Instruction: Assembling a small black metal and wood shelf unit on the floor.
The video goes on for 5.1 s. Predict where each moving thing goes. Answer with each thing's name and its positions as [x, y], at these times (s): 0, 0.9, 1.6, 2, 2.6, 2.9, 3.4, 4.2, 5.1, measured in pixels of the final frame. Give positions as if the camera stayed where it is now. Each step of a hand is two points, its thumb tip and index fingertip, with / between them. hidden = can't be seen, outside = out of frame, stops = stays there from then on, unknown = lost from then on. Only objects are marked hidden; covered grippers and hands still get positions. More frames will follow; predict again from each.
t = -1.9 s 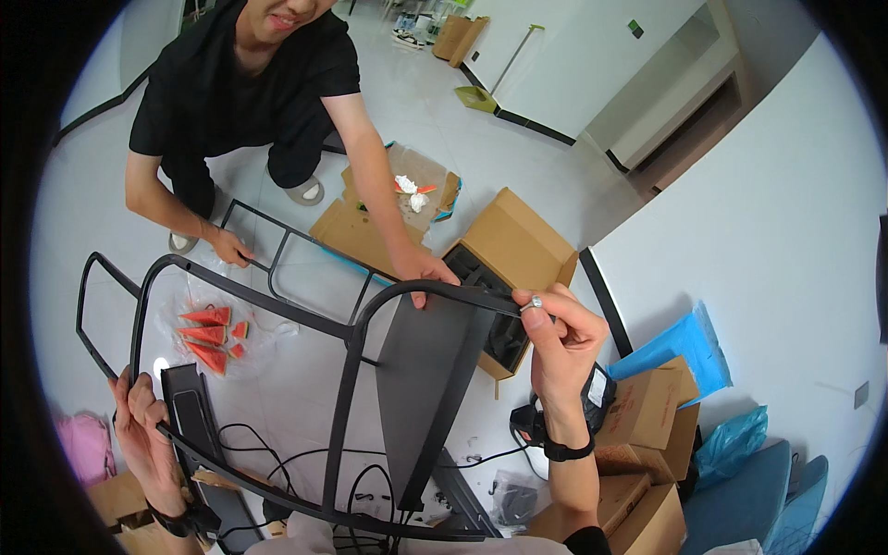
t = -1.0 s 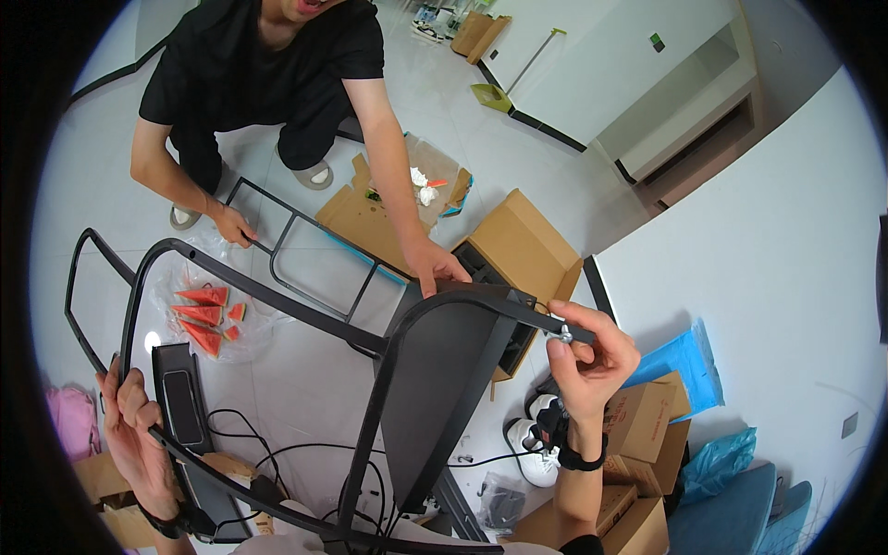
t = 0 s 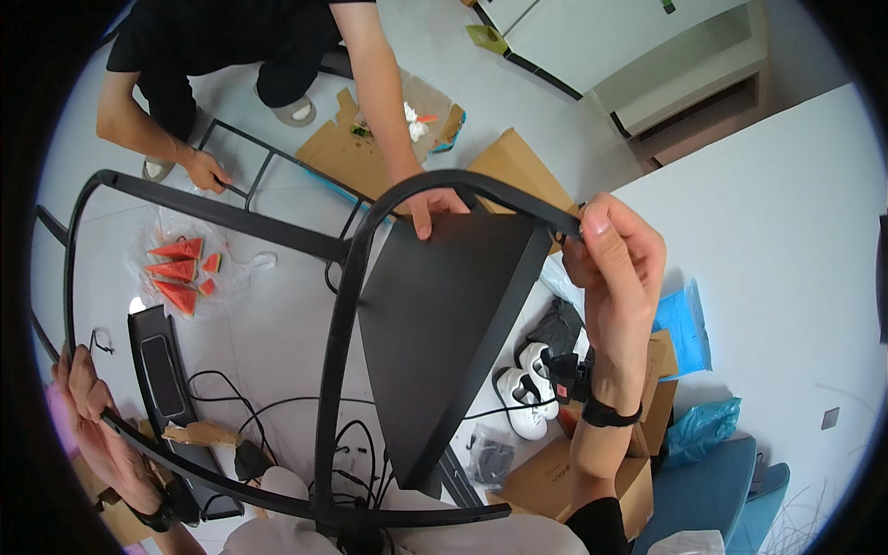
black metal tube side frame: [284, 340] [299, 318] [233, 271] [250, 267] [408, 350] [407, 371] [346, 322] [339, 314] [205, 201]
right hand: [588, 213]/[588, 257] [585, 218]/[540, 235] [570, 224]/[527, 219] [569, 220]/[526, 217] [582, 239]/[546, 259] [585, 236]/[552, 265] [589, 237]/[551, 245] [618, 226]/[601, 280] [650, 279]/[675, 302]

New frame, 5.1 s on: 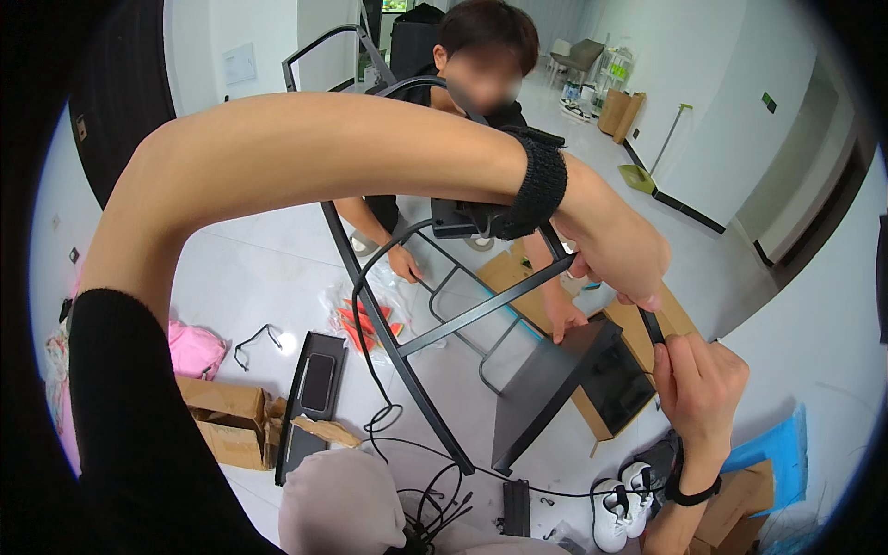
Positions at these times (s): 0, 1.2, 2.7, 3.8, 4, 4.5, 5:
black metal tube side frame: [444, 271] [433, 277] outside [449, 304] [451, 303] [452, 315] [486, 309]
small silver screw: hidden hidden [649, 399] [622, 418] [626, 407] [640, 397] [659, 393]
left hand: [645, 301]/[605, 279] [617, 304]/[604, 287] unknown
right hand: [657, 344]/[674, 358] [652, 350]/[662, 355] [654, 393]/[649, 416] [626, 414]/[622, 433] [627, 401]/[623, 422] [644, 383]/[636, 406] [666, 379]/[655, 396]

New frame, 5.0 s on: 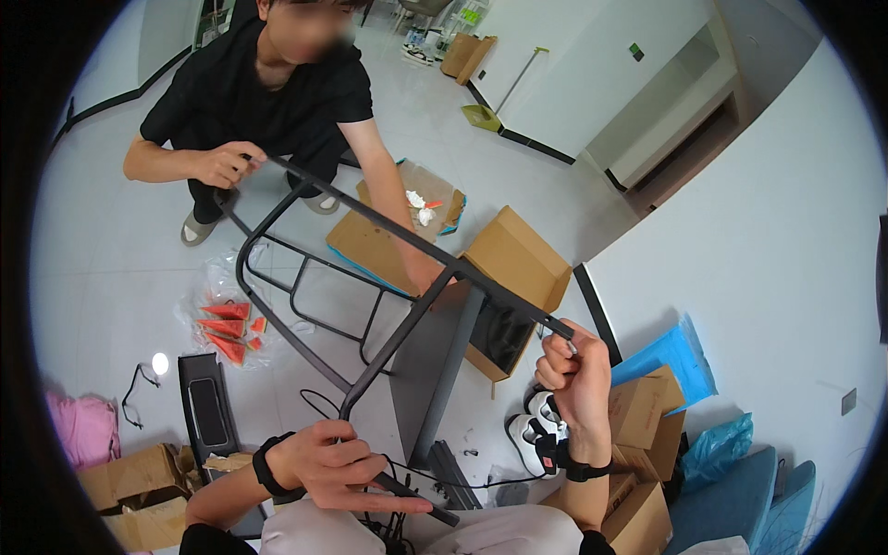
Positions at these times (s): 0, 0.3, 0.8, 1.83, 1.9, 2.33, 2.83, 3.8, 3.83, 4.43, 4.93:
black metal tube side frame: [368, 298] [356, 289] [330, 289] [326, 292] [322, 299] [370, 249] [410, 137] [397, 241] [396, 241] [377, 250] [374, 271]
black shelf panel: [433, 364] [433, 364] [433, 364] [422, 352] [423, 357] [420, 344] [459, 337] [453, 340] [455, 345] [439, 339] [436, 343]
left hand: [373, 468]/[432, 499] [376, 467]/[432, 487] [394, 465]/[433, 464] [405, 457]/[440, 457] [402, 461]/[435, 451] [433, 471]/[433, 451] [413, 415]/[398, 414] [318, 345]/[298, 314] [312, 347]/[292, 314] [289, 350]/[281, 314] [338, 393]/[349, 369]
right hand: [574, 332]/[567, 351] [586, 325]/[583, 350] [564, 318]/[556, 346] [483, 419]/[493, 408] [482, 432]/[489, 418] [521, 482]/[529, 458] [555, 463]/[563, 438] [532, 475]/[535, 453] [533, 476]/[537, 454] [510, 468]/[512, 445] [489, 467]/[504, 451]

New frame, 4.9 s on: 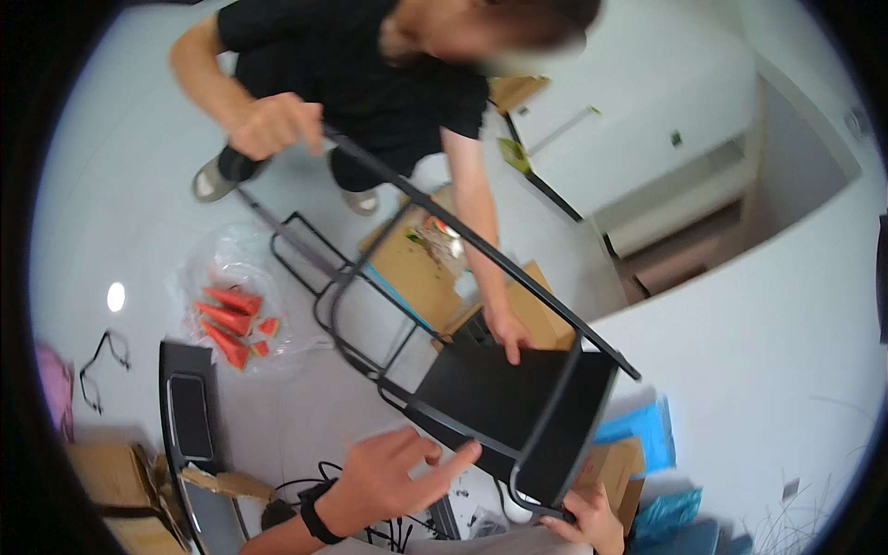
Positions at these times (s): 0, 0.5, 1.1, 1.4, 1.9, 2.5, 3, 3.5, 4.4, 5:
black metal tube side frame: [437, 312] [438, 349] [482, 377] [481, 363] [482, 367] [488, 375] [499, 374] [500, 381] [496, 382] [486, 382]
black shelf panel: [513, 409] [528, 413] [531, 416] [534, 411] [533, 413] [545, 417] [542, 418] [555, 420] [551, 420] [548, 417]
small silver screw: hidden hidden [545, 507] hidden hidden hidden [530, 471] [561, 513] [552, 516] [546, 518]
left hand: [434, 466]/[471, 449] [526, 509]/[555, 501] [482, 526]/[520, 505] [473, 511]/[506, 493] [489, 515]/[526, 496] [515, 524]/[532, 496] [521, 522]/[528, 499] [532, 513]/[544, 485] [533, 520]/[549, 490] [524, 521]/[548, 493]
right hand: [541, 520]/[552, 506] [539, 525]/[550, 515] [516, 522]/[522, 503] [512, 517]/[523, 501] [512, 514]/[523, 500] [520, 491]/[502, 476] [523, 496]/[513, 497] [552, 517]/[570, 505] [527, 504]/[534, 503] [532, 535]/[558, 521]

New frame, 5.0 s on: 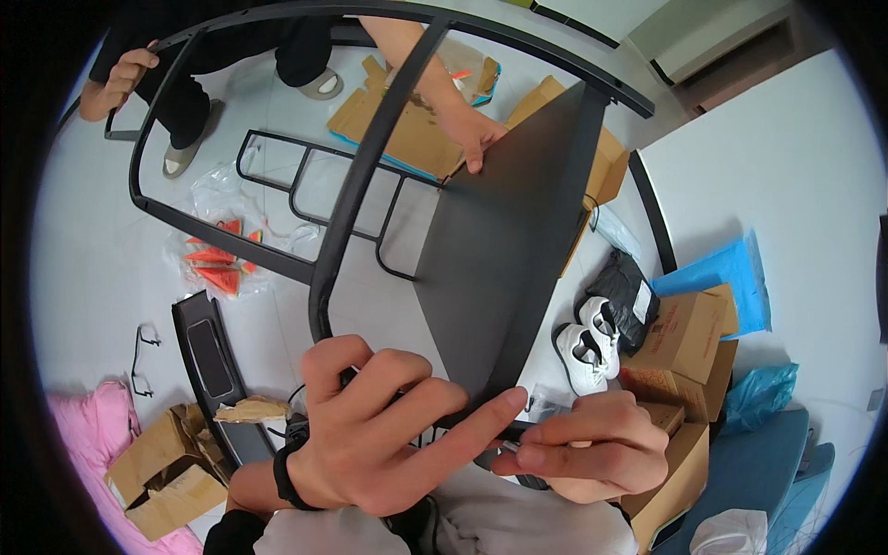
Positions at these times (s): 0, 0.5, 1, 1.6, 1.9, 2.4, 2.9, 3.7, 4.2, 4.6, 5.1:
black metal tube side frame: [350, 194] [365, 193] [361, 204] [344, 178] [339, 146] [343, 159] [351, 145] [418, 148] [393, 133] [305, 162] [292, 166]
black shelf panel: [506, 243] [497, 251] [493, 251] [506, 243] [488, 235] [432, 240] [429, 231] [459, 235] [449, 236] [404, 258] [411, 247]
left hand: [474, 443]/[507, 398] [478, 439]/[509, 396] [486, 443]/[490, 387] [472, 446]/[500, 397] [440, 471]/[456, 427] [392, 465]/[444, 433] [435, 480]/[453, 440] [446, 470]/[470, 437] [415, 494]/[450, 458] [379, 527]/[419, 492] [381, 518]/[407, 483]
right hand: [485, 471]/[520, 459] [503, 445]/[512, 445] [495, 451]/[513, 445] [482, 447]/[490, 416] [463, 466]/[468, 429] [421, 433]/[435, 410] [464, 416]/[459, 398] [454, 423]/[441, 415] [442, 430]/[433, 421] [413, 457]/[405, 449] [418, 460]/[402, 443]

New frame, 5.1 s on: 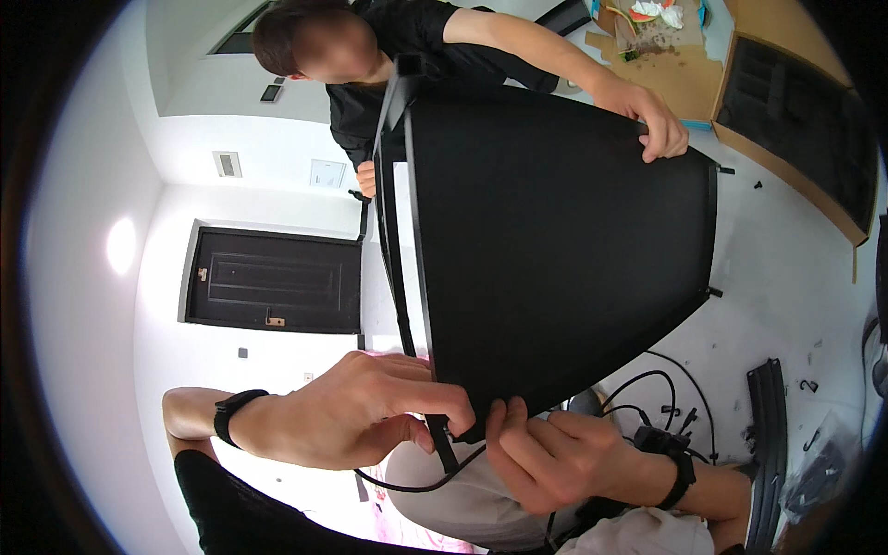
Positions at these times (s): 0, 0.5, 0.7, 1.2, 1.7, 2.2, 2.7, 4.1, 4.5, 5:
black metal tube side frame: [388, 236] [348, 149] [333, 140] [328, 161] [367, 157] [385, 137] [435, 69] [471, 57] stops
black shelf panel: [555, 243] [551, 152] [522, 140] [463, 98] [522, 133] [562, 104] [642, 112] stops
left hand: [430, 440]/[458, 432] [395, 327]/[387, 132] [395, 289]/[356, 254] [471, 277]/[379, 206] [473, 222]/[484, 203] [504, 264]/[539, 237] [500, 224]/[529, 218] [455, 225]/[467, 252] [462, 237]/[467, 254] [463, 238]/[476, 252]
right hand: [500, 432]/[508, 416] [505, 346]/[513, 330] [531, 314]/[523, 306] [534, 277]/[537, 282] [603, 262]/[596, 260] [628, 263]/[625, 261] [593, 276]/[625, 259] [601, 239]/[602, 229] [558, 242]/[535, 222] [537, 257]/[514, 235]

